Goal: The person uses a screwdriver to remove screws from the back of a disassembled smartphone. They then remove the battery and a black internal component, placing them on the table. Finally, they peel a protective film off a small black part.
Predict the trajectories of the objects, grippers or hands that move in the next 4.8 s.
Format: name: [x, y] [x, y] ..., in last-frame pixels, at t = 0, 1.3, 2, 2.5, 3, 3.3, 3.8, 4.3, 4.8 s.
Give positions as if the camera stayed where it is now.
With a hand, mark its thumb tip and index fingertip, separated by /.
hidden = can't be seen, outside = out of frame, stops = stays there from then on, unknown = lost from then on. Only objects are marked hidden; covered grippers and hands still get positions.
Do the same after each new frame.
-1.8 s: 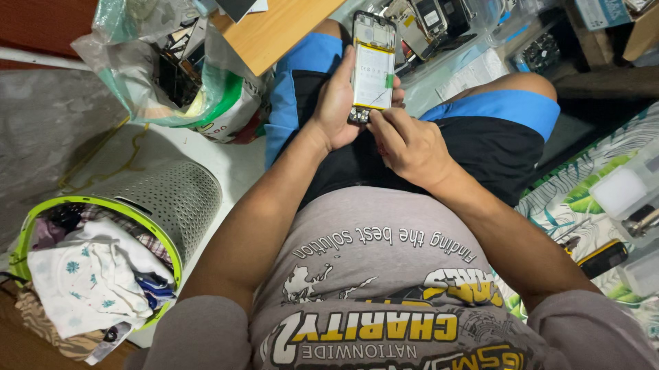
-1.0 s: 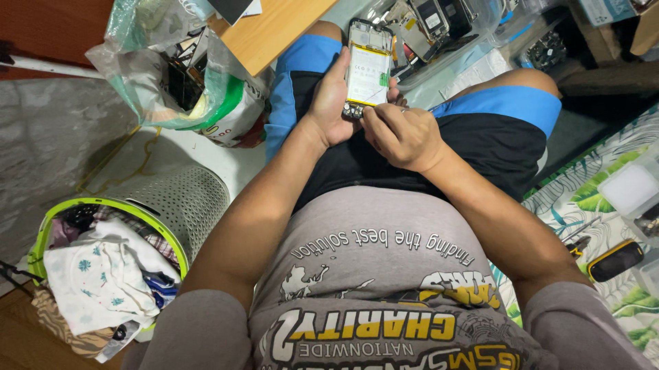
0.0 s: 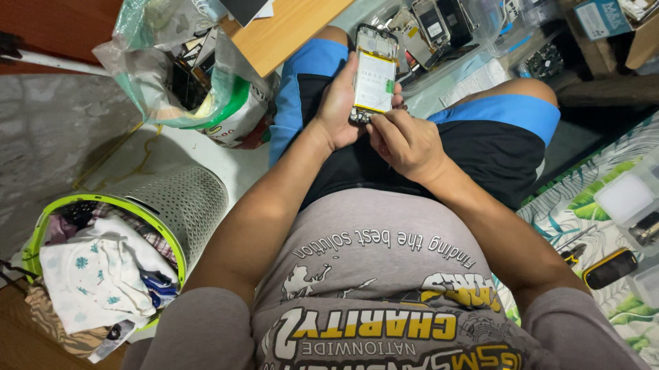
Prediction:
opened smartphone frame: [374, 75] [377, 71] [382, 70] [390, 72] [397, 66] [398, 66] [402, 68] [404, 62] [431, 37]
white phone battery with yellow edges: [375, 82] [377, 80] [379, 83] [389, 78] [396, 75] [396, 76] [400, 76] [403, 71] [427, 48]
red-capped screwdriver: hidden [440, 105] [506, 86] [623, 84] [553, 101] [525, 108] outside outside outside
small black circuit board: [361, 117] [392, 92] [467, 69] [583, 73] [599, 39] [608, 19] outside hidden hidden
left hand: [351, 53]/[394, 66] [353, 51]/[398, 62] [359, 47]/[405, 57] [368, 45]/[411, 60] [377, 41]/[418, 54] [379, 41]/[416, 59] [380, 42]/[420, 55] [381, 36]/[422, 51] [409, 7]/[457, 26]
right hand: [371, 125]/[374, 115] [407, 99]/[405, 95] [464, 78]/[475, 69] [599, 67]/[597, 67] [493, 123]/[490, 123] [507, 102]/[504, 102] outside outside [624, 2]/[629, 3]

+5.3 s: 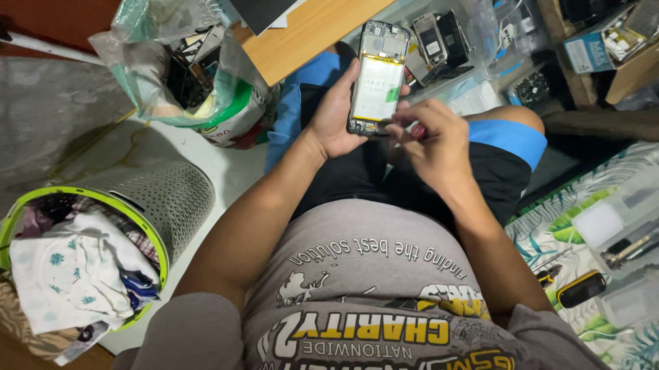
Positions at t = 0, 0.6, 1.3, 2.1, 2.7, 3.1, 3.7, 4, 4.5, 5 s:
opened smartphone frame: [378, 79] [379, 79] [382, 77] [384, 78] [389, 81] [390, 83] [393, 82] [394, 86] [403, 81] [399, 83]
white phone battery with yellow edges: [377, 89] [376, 87] [387, 87] [447, 66] [455, 71] [472, 57] outside [606, 48] [545, 78] outside
red-capped screwdriver: [417, 132] [419, 112] [423, 98] [470, 93] [473, 94] [489, 85] outside [596, 74] [619, 69] [641, 64]
left hand: [354, 59]/[402, 70] [355, 60]/[401, 72] [357, 63]/[398, 66] [358, 59]/[399, 66] [363, 63]/[405, 72] [365, 62]/[408, 72] [369, 63]/[413, 71] [374, 64]/[412, 71] [384, 53]/[419, 66] [379, 57]/[416, 67]
right hand: [391, 129]/[400, 115] [391, 101]/[399, 94] [400, 93]/[406, 100] [435, 89]/[442, 81] [438, 91]/[445, 83] [459, 76]/[459, 67] outside [592, 64]/[593, 62] [534, 90]/[531, 93] [631, 56]/[635, 52]

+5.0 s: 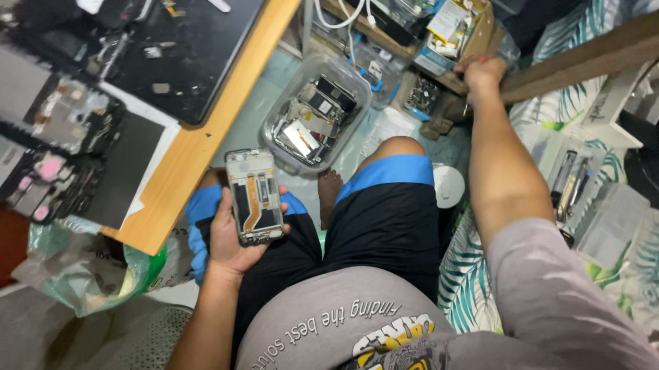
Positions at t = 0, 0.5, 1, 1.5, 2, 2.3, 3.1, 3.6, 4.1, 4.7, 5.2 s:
opened smartphone frame: [254, 196] [251, 193] [237, 191] [236, 197] [241, 210] [247, 205] [240, 208] [245, 206] [255, 203] [245, 214] [249, 218]
red-capped screwdriver: [481, 62] [364, 113] [199, 241] [211, 231] [205, 239] [204, 248] [213, 261] [211, 261] [198, 295] [241, 292] [227, 310]
left hand: [222, 188]/[265, 175] [217, 187]/[263, 172] [208, 190]/[246, 177] [206, 193]/[244, 183] [211, 195]/[253, 184] [215, 193]/[257, 181] [206, 193]/[251, 181] [212, 193]/[257, 182] [225, 196]/[261, 182] [206, 203]/[256, 187] [213, 208]/[258, 194]
right hand: [471, 58]/[471, 55] [381, 100]/[380, 98] [247, 193]/[258, 180] [258, 189]/[263, 187] [259, 195]/[264, 189] [258, 201]/[265, 200] [258, 202]/[262, 207] [253, 219]/[258, 214] [256, 231]/[259, 231] [276, 242]/[281, 224] [270, 237]/[279, 230]

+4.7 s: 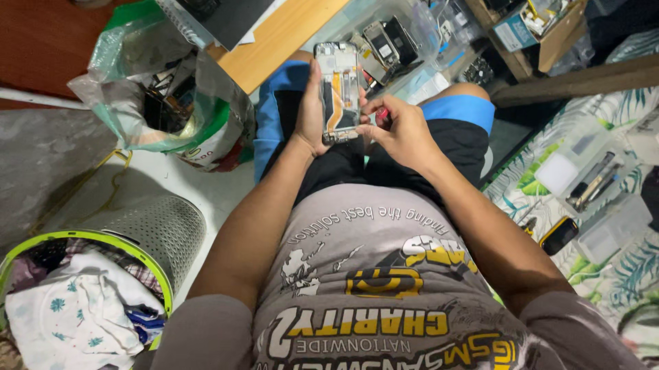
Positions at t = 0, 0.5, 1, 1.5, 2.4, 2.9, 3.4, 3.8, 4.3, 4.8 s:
opened smartphone frame: [339, 92] [343, 97] [344, 100] [314, 111] [327, 94] [335, 82] [343, 84] [348, 96] [352, 95] [345, 88]
red-capped screwdriver: [382, 114] [367, 121] [363, 127] [359, 129] [511, 148] [592, 157] stops
left hand: [311, 64]/[358, 69] [319, 69]/[359, 76] [320, 71]/[359, 77] [282, 90]/[312, 78] [296, 67]/[336, 69] [308, 54]/[353, 57] [319, 59]/[357, 66] [335, 68]/[367, 76] [352, 76]/[371, 75] [329, 65]/[365, 68]
right hand: [359, 130]/[370, 114] [356, 123]/[369, 117] [358, 124]/[368, 125] [344, 140]/[349, 121] [594, 169]/[611, 177] [352, 119]/[372, 109] [353, 110]/[366, 110] [355, 121]/[363, 120] [354, 122]/[362, 126] [347, 126]/[351, 131]

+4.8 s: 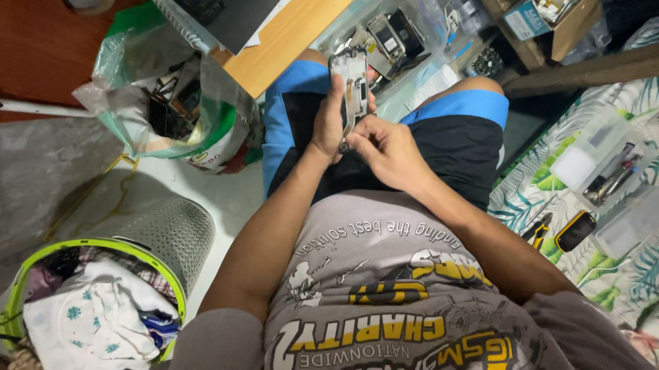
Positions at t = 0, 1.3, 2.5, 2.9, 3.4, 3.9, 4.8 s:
opened smartphone frame: [351, 99] [362, 103] [359, 98] [363, 102] [371, 103] [361, 95] [371, 104]
left hand: [333, 77]/[372, 76] [338, 81]/[370, 89] [327, 69]/[378, 83] [359, 100]/[368, 89] [361, 103]/[373, 92] [352, 93]/[364, 82] [369, 127]/[377, 84]
right hand: [353, 140]/[357, 146] [355, 119]/[365, 122] [364, 119]/[370, 111] [358, 115]/[376, 106] [384, 98]/[385, 80] [389, 121]/[395, 119] [396, 122]/[389, 108]

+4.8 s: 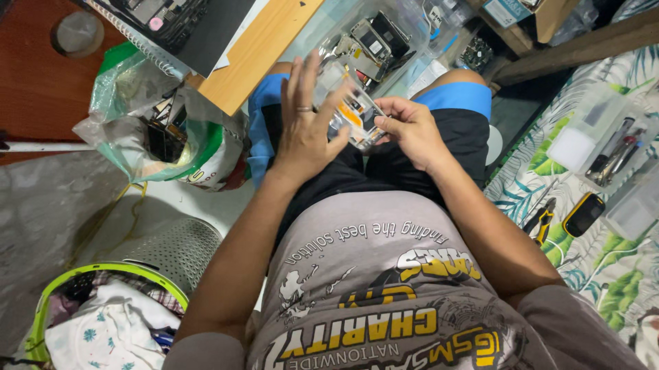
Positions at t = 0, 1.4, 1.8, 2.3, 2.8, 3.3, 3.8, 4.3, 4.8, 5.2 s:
opened smartphone frame: [348, 105] [356, 126] [356, 125] [352, 122] [349, 122] [349, 123] [344, 116] [341, 117] [344, 119] [348, 116]
left hand: [347, 128]/[346, 86] [355, 154]/[350, 116] [357, 150]/[352, 120] [354, 145]/[348, 119] [352, 144]/[344, 119] [350, 146]/[343, 119] [330, 133]/[344, 119] [323, 121]/[343, 118] [325, 121]/[346, 118] [331, 125]/[347, 117]
right hand: [377, 120]/[370, 107] [366, 145]/[371, 88] [369, 142]/[372, 88] [372, 130]/[371, 85] [378, 126]/[372, 83] [373, 126]/[379, 92] [371, 122]/[374, 90] [364, 116]/[376, 86] [366, 111]/[381, 84] [367, 111]/[380, 85]

